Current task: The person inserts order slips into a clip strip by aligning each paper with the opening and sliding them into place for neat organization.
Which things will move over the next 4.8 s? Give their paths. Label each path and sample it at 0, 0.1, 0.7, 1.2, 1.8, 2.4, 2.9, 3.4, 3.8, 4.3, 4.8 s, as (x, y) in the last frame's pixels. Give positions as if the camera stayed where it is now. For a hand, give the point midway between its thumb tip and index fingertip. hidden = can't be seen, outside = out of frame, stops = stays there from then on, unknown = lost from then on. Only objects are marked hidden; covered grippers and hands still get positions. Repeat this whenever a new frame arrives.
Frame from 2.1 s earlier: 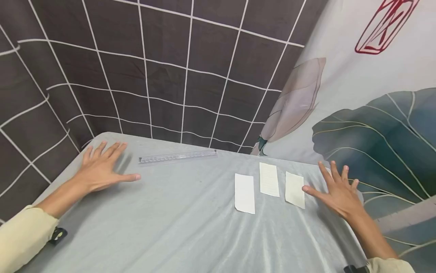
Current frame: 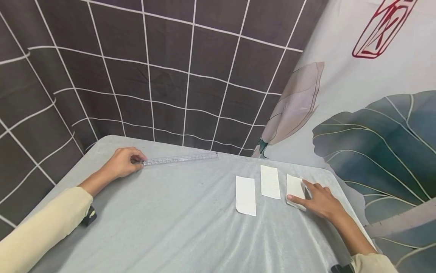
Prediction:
white paper order slip: (296, 191) (296, 191) (296, 190) (297, 190) (295, 189) (298, 188) (297, 182) (286, 178) (278, 173) (264, 171) (253, 169)
right hand: (303, 189) (303, 190) (305, 193) (308, 192) (306, 188) (309, 184) (310, 180) (300, 176) (290, 172) (275, 170) (263, 167)

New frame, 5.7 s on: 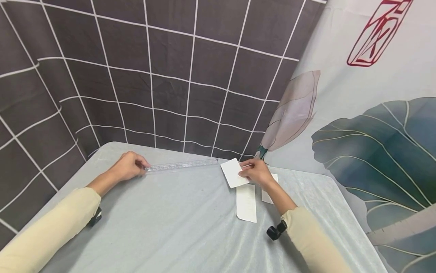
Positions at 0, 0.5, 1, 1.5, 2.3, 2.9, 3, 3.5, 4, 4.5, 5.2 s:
white paper order slip: (234, 173) (229, 173) (224, 170) (220, 171) (214, 173) (209, 175) (208, 175) (205, 175) (202, 175) (197, 176) (194, 176)
right hand: (243, 171) (238, 171) (233, 168) (229, 169) (223, 171) (217, 171) (216, 172) (213, 172) (209, 173) (205, 173) (201, 173)

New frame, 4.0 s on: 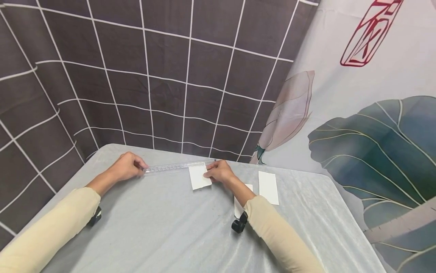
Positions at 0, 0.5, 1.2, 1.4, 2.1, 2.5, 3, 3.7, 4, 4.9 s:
white paper order slip: (200, 176) (195, 177) (192, 177) (189, 178) (181, 179) (176, 180) (173, 180) (167, 180) (166, 180) (161, 181)
right hand: (207, 174) (203, 174) (199, 174) (196, 174) (188, 175) (185, 175) (181, 176) (177, 177) (175, 177) (171, 177)

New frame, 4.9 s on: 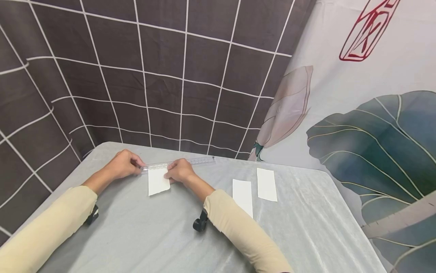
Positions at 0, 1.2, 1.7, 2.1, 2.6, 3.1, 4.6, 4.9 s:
white paper order slip with a rounded corner: (243, 197) (243, 197) (243, 197) (243, 197) (243, 197) (243, 197) (243, 197) (239, 208)
right hand: (168, 175) (185, 177) (195, 177) (205, 178) (220, 179) (230, 183) (250, 194) (251, 197)

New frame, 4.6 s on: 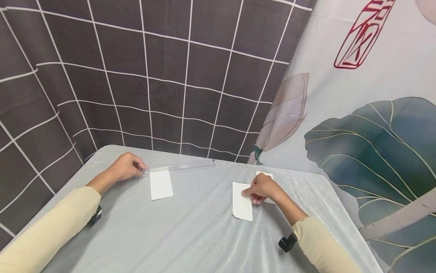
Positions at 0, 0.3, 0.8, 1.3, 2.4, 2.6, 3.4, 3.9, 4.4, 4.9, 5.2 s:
white paper order slip with a rounded corner: (243, 202) (243, 202) (242, 201) (243, 200) (236, 188) (234, 184) (229, 180) (225, 177) (222, 175) (221, 174) (219, 173)
right hand: (250, 196) (251, 199) (249, 198) (251, 192) (243, 181) (241, 178) (236, 175) (233, 173) (230, 171) stops

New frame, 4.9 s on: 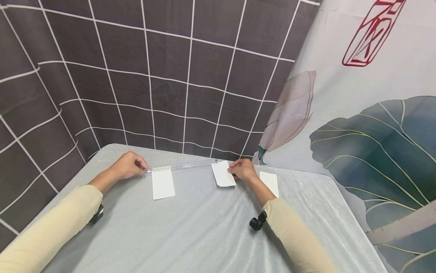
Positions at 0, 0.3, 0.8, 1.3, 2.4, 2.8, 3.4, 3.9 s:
white paper order slip with a rounded corner: (223, 174) (221, 174) (219, 173) (219, 174) (215, 175) (212, 175) (208, 175) (205, 176)
right hand: (232, 170) (230, 169) (228, 169) (227, 170) (222, 170) (220, 170) (216, 171) (213, 171)

